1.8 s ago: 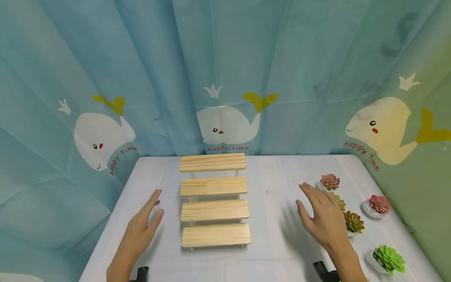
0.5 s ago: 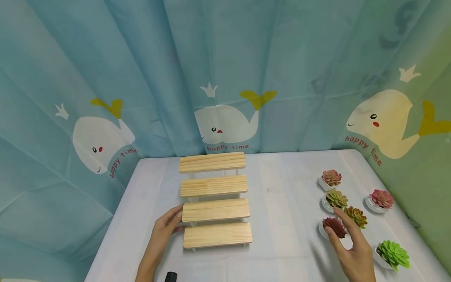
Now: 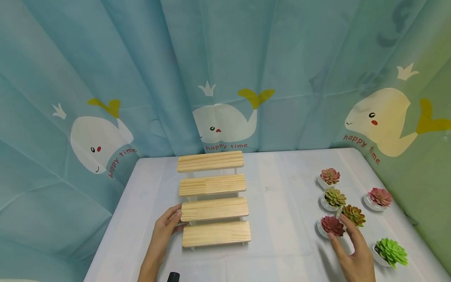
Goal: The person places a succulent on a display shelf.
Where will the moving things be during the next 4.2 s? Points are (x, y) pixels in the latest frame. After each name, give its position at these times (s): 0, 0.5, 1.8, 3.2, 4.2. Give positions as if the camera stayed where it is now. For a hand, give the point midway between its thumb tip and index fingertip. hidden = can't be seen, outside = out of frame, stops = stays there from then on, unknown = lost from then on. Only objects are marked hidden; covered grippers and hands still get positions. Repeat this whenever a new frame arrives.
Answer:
dark red succulent in round white pot: (330, 227) (330, 227) (329, 228) (267, 189) (215, 162)
right hand: (335, 226) (335, 227) (332, 230) (268, 191) (216, 163)

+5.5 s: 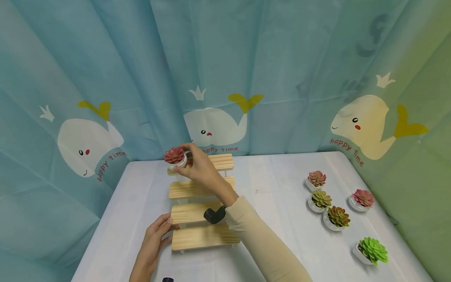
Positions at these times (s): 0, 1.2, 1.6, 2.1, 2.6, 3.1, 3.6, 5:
left hand: (173, 216) (173, 216) (173, 216) (173, 215) (174, 217) (173, 217) (174, 230) (177, 230)
right hand: (176, 158) (224, 168) (253, 177) (286, 190) (325, 208) (347, 217) (345, 218) (339, 223)

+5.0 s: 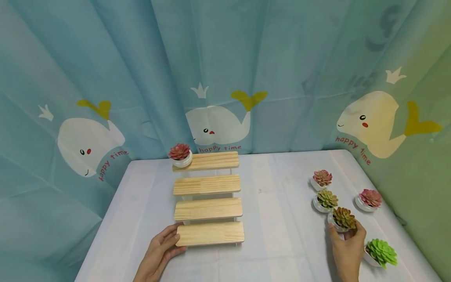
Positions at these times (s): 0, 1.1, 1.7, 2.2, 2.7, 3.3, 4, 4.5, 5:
green-brown succulent in round white pot: (342, 220) (294, 212) (264, 188) (242, 162) (226, 150) (221, 150) stops
right hand: (345, 224) (294, 215) (264, 191) (243, 165) (227, 151) (221, 151) (227, 149) (243, 153) (278, 163)

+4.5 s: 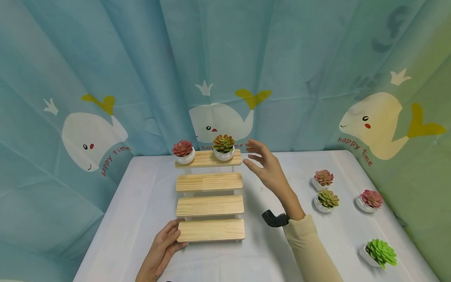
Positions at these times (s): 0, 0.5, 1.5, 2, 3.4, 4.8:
pale green succulent in round white pot: (326, 201) (326, 201) (326, 201) (327, 200) (324, 202) (269, 183)
right hand: (246, 151) (281, 162) (345, 191) (334, 199) (325, 205) (268, 185)

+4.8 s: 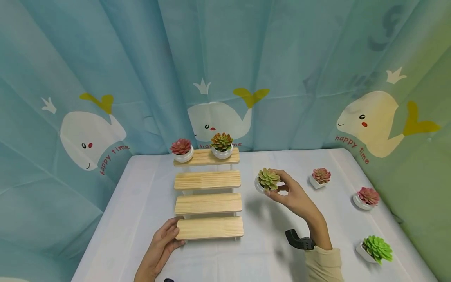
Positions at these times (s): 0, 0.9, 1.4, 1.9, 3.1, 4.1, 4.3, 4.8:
pale green succulent in round white pot: (267, 181) (221, 177) (200, 176) (187, 176) stops
right hand: (266, 183) (220, 179) (200, 178) (188, 178) (187, 176) (229, 175) (247, 173) (293, 175)

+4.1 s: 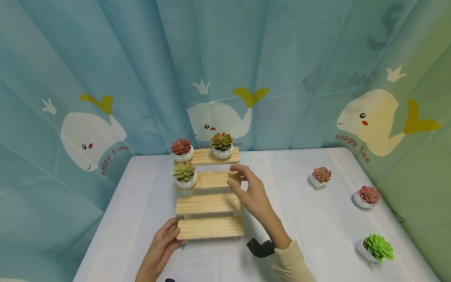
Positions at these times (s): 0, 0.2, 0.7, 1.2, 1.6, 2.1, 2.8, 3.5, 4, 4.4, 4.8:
pink succulent in square white pot: (321, 177) (321, 177) (321, 177) (321, 177) (321, 177) (321, 177) (294, 171) (267, 168) (245, 167) (234, 169) (228, 171)
right hand: (229, 175) (248, 173) (293, 174) (323, 176) (326, 176) (323, 176) (294, 171) (266, 169) (243, 168) (233, 169) (228, 170)

